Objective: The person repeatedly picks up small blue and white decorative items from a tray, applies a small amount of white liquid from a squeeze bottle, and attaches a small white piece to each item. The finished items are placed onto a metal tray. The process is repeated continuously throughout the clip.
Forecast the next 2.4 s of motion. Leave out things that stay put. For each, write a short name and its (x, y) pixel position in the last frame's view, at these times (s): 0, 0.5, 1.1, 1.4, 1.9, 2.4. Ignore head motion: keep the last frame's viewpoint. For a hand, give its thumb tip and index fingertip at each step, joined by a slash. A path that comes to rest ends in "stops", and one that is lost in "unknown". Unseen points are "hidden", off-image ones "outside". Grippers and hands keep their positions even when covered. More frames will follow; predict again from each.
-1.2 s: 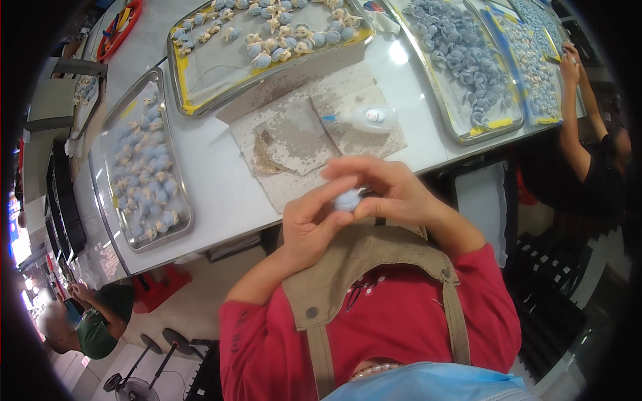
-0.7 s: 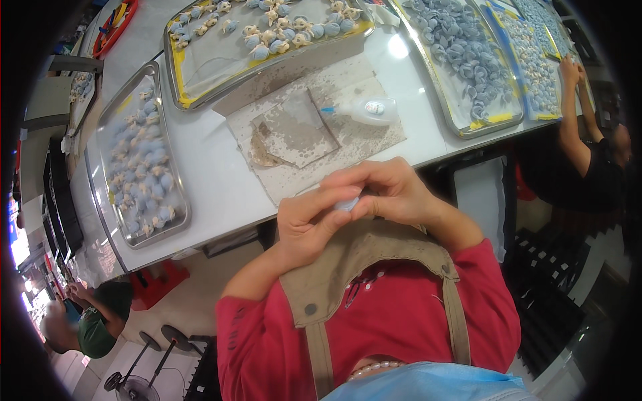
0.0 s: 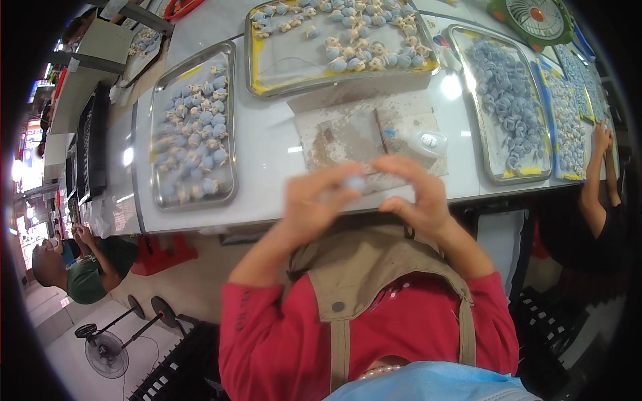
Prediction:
small blue and white figurine: (311, 32) (311, 32) (324, 89) (372, 190) (370, 193) (370, 196)
white squeeze bottle with blue nozzle: (423, 142) (423, 142) (424, 150) (444, 163) (438, 207) (432, 208)
left hand: (342, 185)/(347, 166) (281, 50)/(280, 38) (332, 101)/(333, 78) (372, 201)/(375, 174) (375, 207)/(372, 182) (376, 211)/(372, 184)
right hand: (389, 196)/(386, 167) (441, 133)/(442, 122) (421, 161)/(432, 140) (438, 171)/(446, 158) (425, 212)/(449, 196) (417, 214)/(442, 197)

